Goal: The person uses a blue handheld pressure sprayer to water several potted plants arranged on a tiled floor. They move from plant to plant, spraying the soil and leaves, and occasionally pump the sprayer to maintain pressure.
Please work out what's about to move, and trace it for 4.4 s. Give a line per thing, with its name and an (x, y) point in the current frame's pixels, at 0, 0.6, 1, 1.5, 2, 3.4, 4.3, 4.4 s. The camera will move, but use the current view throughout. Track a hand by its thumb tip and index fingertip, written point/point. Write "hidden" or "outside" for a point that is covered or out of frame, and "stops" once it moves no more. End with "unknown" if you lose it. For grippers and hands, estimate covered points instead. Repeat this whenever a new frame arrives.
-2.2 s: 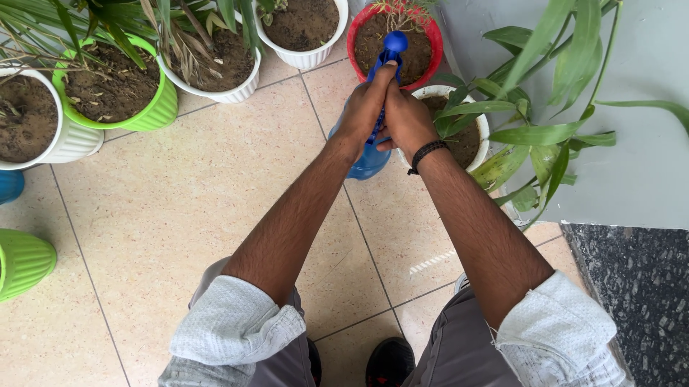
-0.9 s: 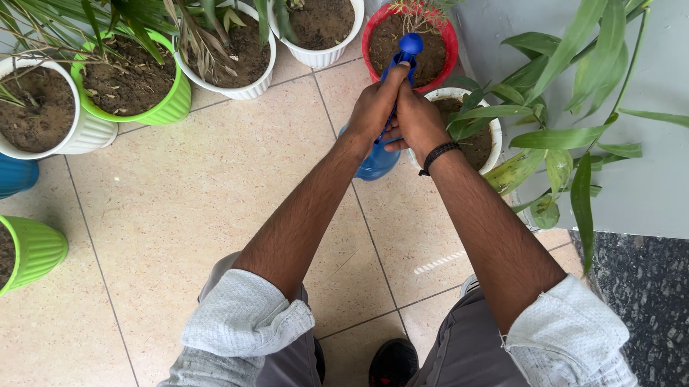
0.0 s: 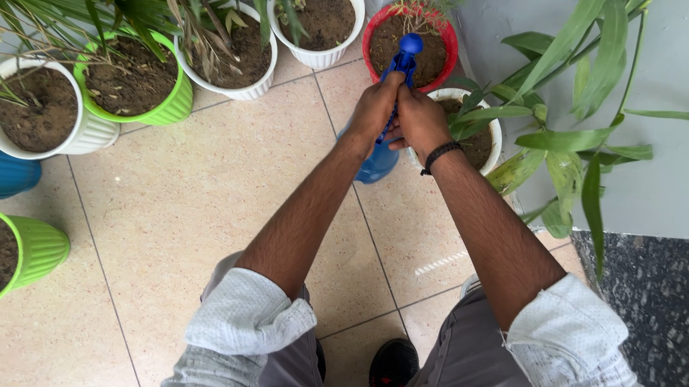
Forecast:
blue pressure sprayer: (382, 124) (379, 126) (381, 125) (382, 127) (382, 127) (373, 125) (362, 123) (366, 124)
left hand: (399, 75)/(408, 103) (392, 77)/(400, 101) (397, 76)/(403, 101) (397, 79)/(405, 101) (399, 78)/(405, 99) (387, 74)/(392, 103) (379, 81)/(386, 99) (379, 77)/(387, 101)
right hand: (401, 84)/(388, 106) (392, 86)/(383, 108) (396, 85)/(384, 107) (396, 89)/(384, 113) (398, 90)/(385, 110) (387, 84)/(374, 114) (377, 92)/(368, 112) (379, 86)/(370, 112)

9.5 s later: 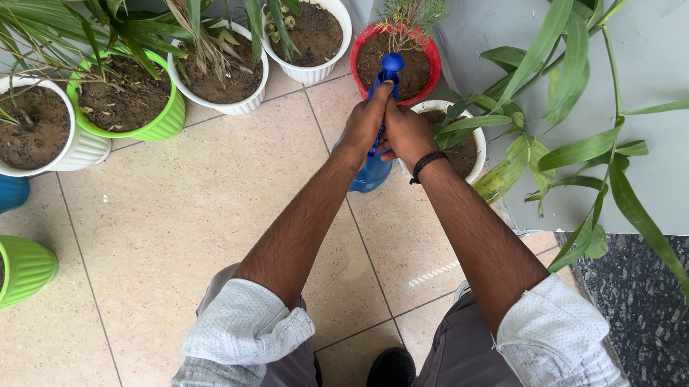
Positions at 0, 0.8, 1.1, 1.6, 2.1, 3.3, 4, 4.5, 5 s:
blue pressure sprayer: (374, 133) (373, 135) (374, 134) (375, 136) (377, 137) (359, 142) (356, 148) (368, 139) (360, 138)
left hand: (387, 84)/(396, 111) (386, 92)/(393, 112) (385, 86)/(394, 113) (390, 90)/(398, 115) (395, 98)/(400, 116) (391, 108)/(381, 134) (377, 113)/(362, 145) (386, 104)/(376, 137) (390, 108)/(379, 140)
right hand: (390, 95)/(378, 123) (387, 101)/(377, 125) (389, 97)/(378, 124) (391, 100)/(381, 127) (394, 107)/(382, 129) (397, 95)/(408, 82) (452, 23)/(457, 17) (398, 64)/(411, 64) (410, 66)/(427, 69)

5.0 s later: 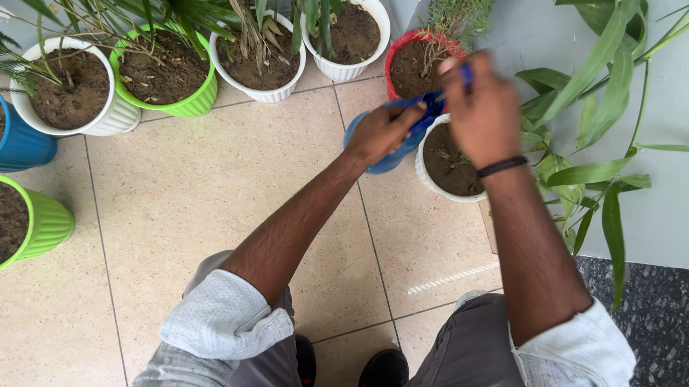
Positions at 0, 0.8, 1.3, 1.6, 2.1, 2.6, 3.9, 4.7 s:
blue pressure sprayer: (390, 133) (390, 136) (392, 139) (418, 173) (460, 221) (467, 228) (471, 218) (470, 207)
left hand: (422, 106)/(406, 138) (410, 99)/(403, 130) (406, 86)/(419, 123) (446, 144)/(446, 168) (510, 202)/(494, 223) (503, 202)/(494, 220) (506, 193)/(502, 206) (518, 184)/(510, 200)
right hand: (449, 64)/(465, 69) (412, 75)/(427, 62) (411, 96)/(421, 94) (449, 158)/(455, 143) (512, 216)/(501, 199) (505, 217)/(505, 201) (508, 206)/(509, 189) (517, 195)/(507, 195)

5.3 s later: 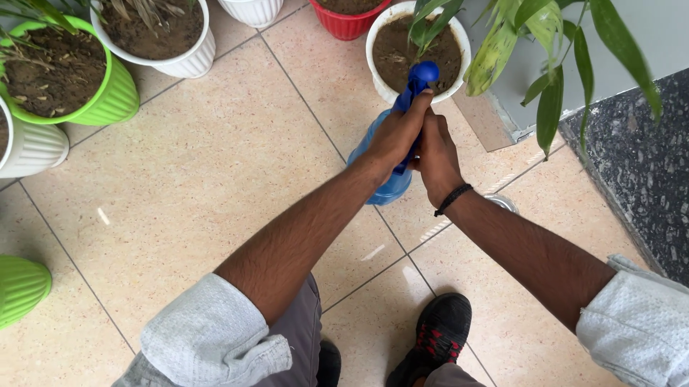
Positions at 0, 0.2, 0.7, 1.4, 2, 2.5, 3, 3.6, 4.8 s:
blue pressure sprayer: (393, 143) (396, 139) (392, 147) (393, 149) (390, 158) (398, 160) (400, 181) (409, 164) (409, 156)
left hand: (425, 96)/(427, 124) (427, 102)/(426, 123) (427, 107)/(424, 129) (421, 111)/(420, 135) (408, 116)/(413, 135) (415, 112)/(414, 131) (416, 121)/(411, 151) (440, 123)/(430, 148) (440, 118)/(436, 140)
right hand: (430, 112)/(413, 123) (425, 112)/(409, 122) (426, 115)/(407, 127) (421, 123)/(409, 133) (408, 129)/(400, 141) (417, 125)/(409, 134) (423, 138)/(412, 149) (439, 134)/(422, 148) (441, 127)/(430, 144)

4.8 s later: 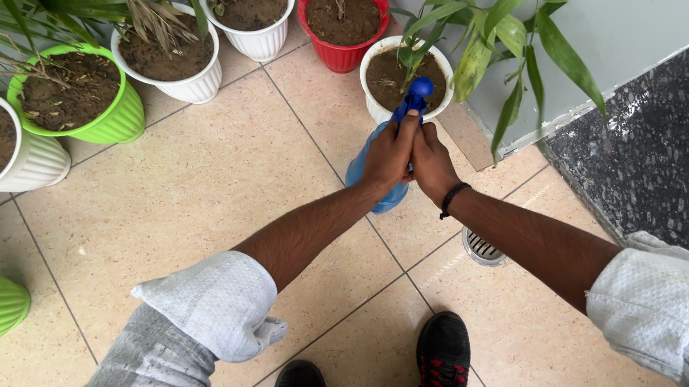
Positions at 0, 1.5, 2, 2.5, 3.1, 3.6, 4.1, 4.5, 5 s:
blue pressure sprayer: (389, 154) (388, 152) (379, 154) (370, 157) (350, 147) (364, 148) (380, 157) (376, 164) (331, 169)
left hand: (413, 114)/(415, 137) (408, 112)/(411, 137) (403, 115)/(406, 140) (403, 117)/(401, 152) (374, 116)/(376, 135) (386, 105)/(395, 118) (399, 123)/(396, 132) (386, 124)/(391, 141) (331, 95)/(304, 104)
right hand: (417, 123)/(410, 141) (412, 122)/(404, 137) (405, 123)/(396, 140) (401, 126)/(381, 140) (389, 128)/(374, 140) (396, 112)/(384, 123) (401, 140)/(395, 148) (390, 134)/(385, 149) (334, 110)/(321, 141)

